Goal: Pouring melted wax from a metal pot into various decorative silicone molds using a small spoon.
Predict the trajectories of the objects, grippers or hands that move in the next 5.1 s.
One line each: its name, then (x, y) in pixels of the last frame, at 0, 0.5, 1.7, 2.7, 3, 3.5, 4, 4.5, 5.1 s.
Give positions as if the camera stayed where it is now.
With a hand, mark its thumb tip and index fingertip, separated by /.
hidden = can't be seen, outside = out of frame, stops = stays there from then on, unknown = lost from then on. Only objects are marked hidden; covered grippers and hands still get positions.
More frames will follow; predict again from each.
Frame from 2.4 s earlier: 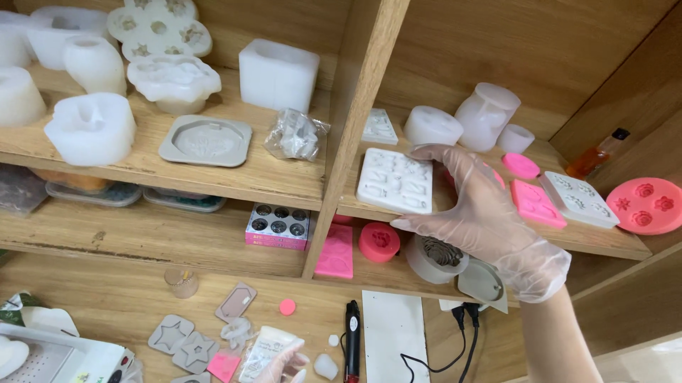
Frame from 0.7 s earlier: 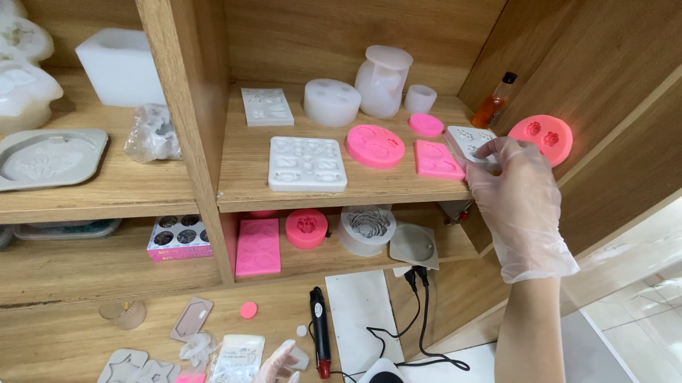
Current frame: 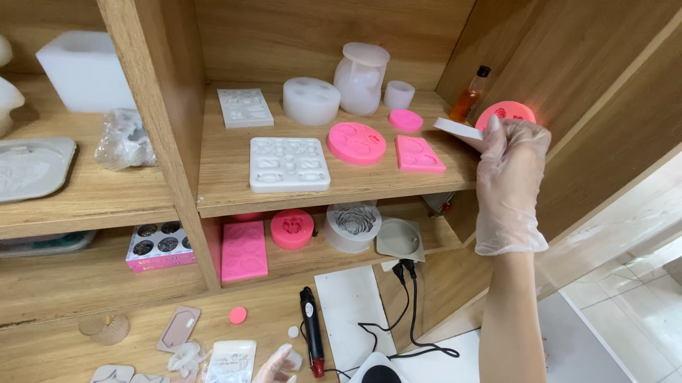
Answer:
white rectangular patterned silicone mold: (464, 131) (494, 147) (464, 152) (482, 164) (482, 164) (482, 164) hidden hidden hidden
round coral four-flower silicone mold: (505, 119) (505, 119) (505, 119) (559, 142) (647, 247) outside outside outside outside
left hand: (295, 373)/(291, 346) (296, 373)/(294, 347) outside/(304, 356) (317, 364)/(323, 377) (410, 359)/(418, 300) outside outside outside outside
right hand: (493, 123)/(493, 133) (569, 126)/(510, 140) (478, 141)/(494, 161) (560, 147)/(606, 130) outside outside outside outside outside

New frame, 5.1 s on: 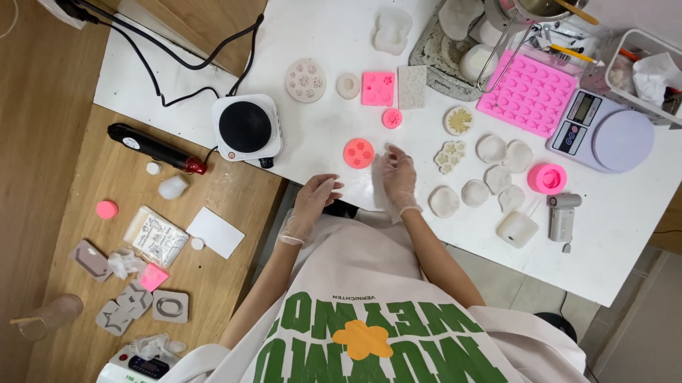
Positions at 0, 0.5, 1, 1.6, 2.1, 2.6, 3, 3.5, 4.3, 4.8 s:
metal wax pot with wire handle: (546, 4) (546, 4) outside (413, 86) (357, 141) (351, 147) (351, 147) (344, 147) (336, 148) (337, 149)
small gold spoon: (571, 9) (571, 9) outside (425, 82) (390, 142) (372, 158) (373, 157) (382, 160) (387, 168) (385, 169)
left hand: (331, 182)/(336, 178) (460, 44)/(455, 51) (498, 32)/(489, 57) (375, 156)/(368, 166) (337, 191)/(332, 201) (334, 195)/(328, 201) (335, 195)/(327, 204) (331, 193)/(326, 200) stops
right hand: (390, 154)/(392, 144) (593, 60)/(600, 59) outside/(580, 2) (463, 81)/(460, 70) (434, 130)/(420, 133) (410, 147)/(398, 152) (412, 149)/(400, 153) (422, 151)/(410, 156) (428, 160)/(416, 164) (421, 161)/(411, 163)

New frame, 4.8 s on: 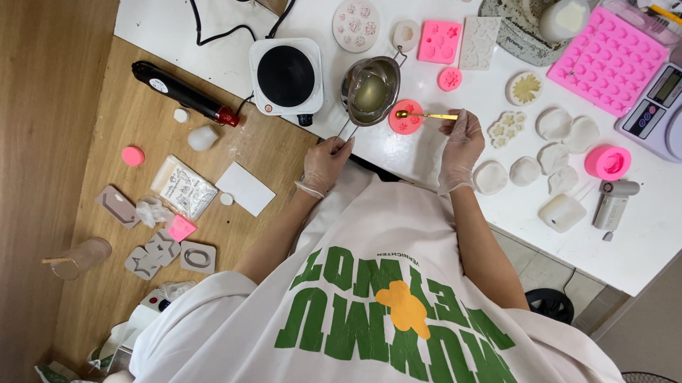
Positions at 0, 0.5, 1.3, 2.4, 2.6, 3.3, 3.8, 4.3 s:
small gold spoon: (427, 116) (417, 116) (403, 101) (428, 119) (427, 117) (420, 115) (418, 114) (414, 116)
right hand: (463, 111)/(451, 113) (435, 116)/(426, 116) (438, 95)/(425, 97) (469, 115)/(456, 119) (468, 114)/(454, 117) (446, 112)/(436, 113) (439, 115)/(429, 117) (430, 117)/(422, 118)

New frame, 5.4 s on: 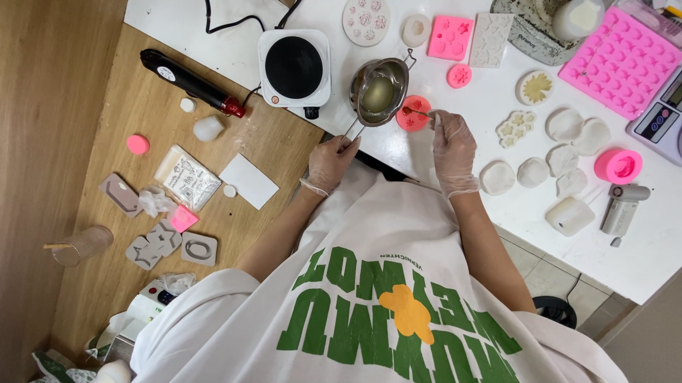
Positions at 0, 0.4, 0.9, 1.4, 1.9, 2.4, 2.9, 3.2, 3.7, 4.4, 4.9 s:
small gold spoon: (422, 113) (430, 109) (415, 101) (424, 107) (434, 114) (430, 113) (423, 115) (432, 107) (417, 101) (436, 110) (436, 110)
right hand: (437, 114)/(428, 115) (460, 108)/(447, 110) (445, 98)/(433, 100) (465, 102)/(452, 106) (473, 112)/(461, 114) (458, 113)/(446, 114) (435, 123)/(431, 119) (470, 108)/(455, 108) (453, 99)/(439, 100) (478, 112)/(465, 114) (467, 112)/(454, 112)

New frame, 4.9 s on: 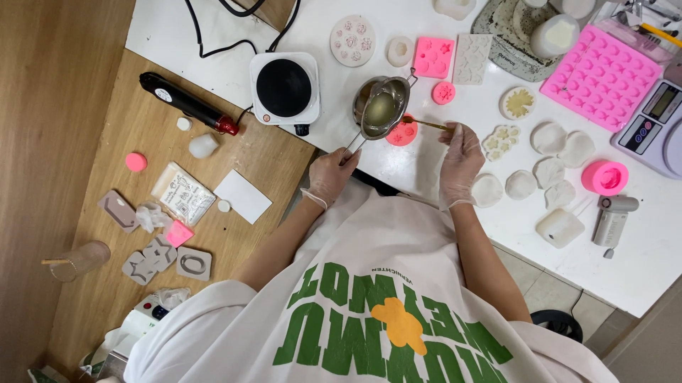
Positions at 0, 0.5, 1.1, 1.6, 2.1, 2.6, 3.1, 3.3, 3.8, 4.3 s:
small gold spoon: (429, 124) (430, 119) (414, 114) (435, 125) (431, 124) (431, 122) (418, 116) (415, 119) (434, 124) (435, 126)
right hand: (460, 126)/(447, 126) (464, 124)/(450, 122) (453, 114)/(439, 116) (475, 127)/(461, 127) (463, 128)/(451, 127) (465, 128)/(452, 125) (449, 115)/(437, 117) (449, 115)/(436, 117) (473, 126)/(462, 128) (473, 130)/(460, 128)

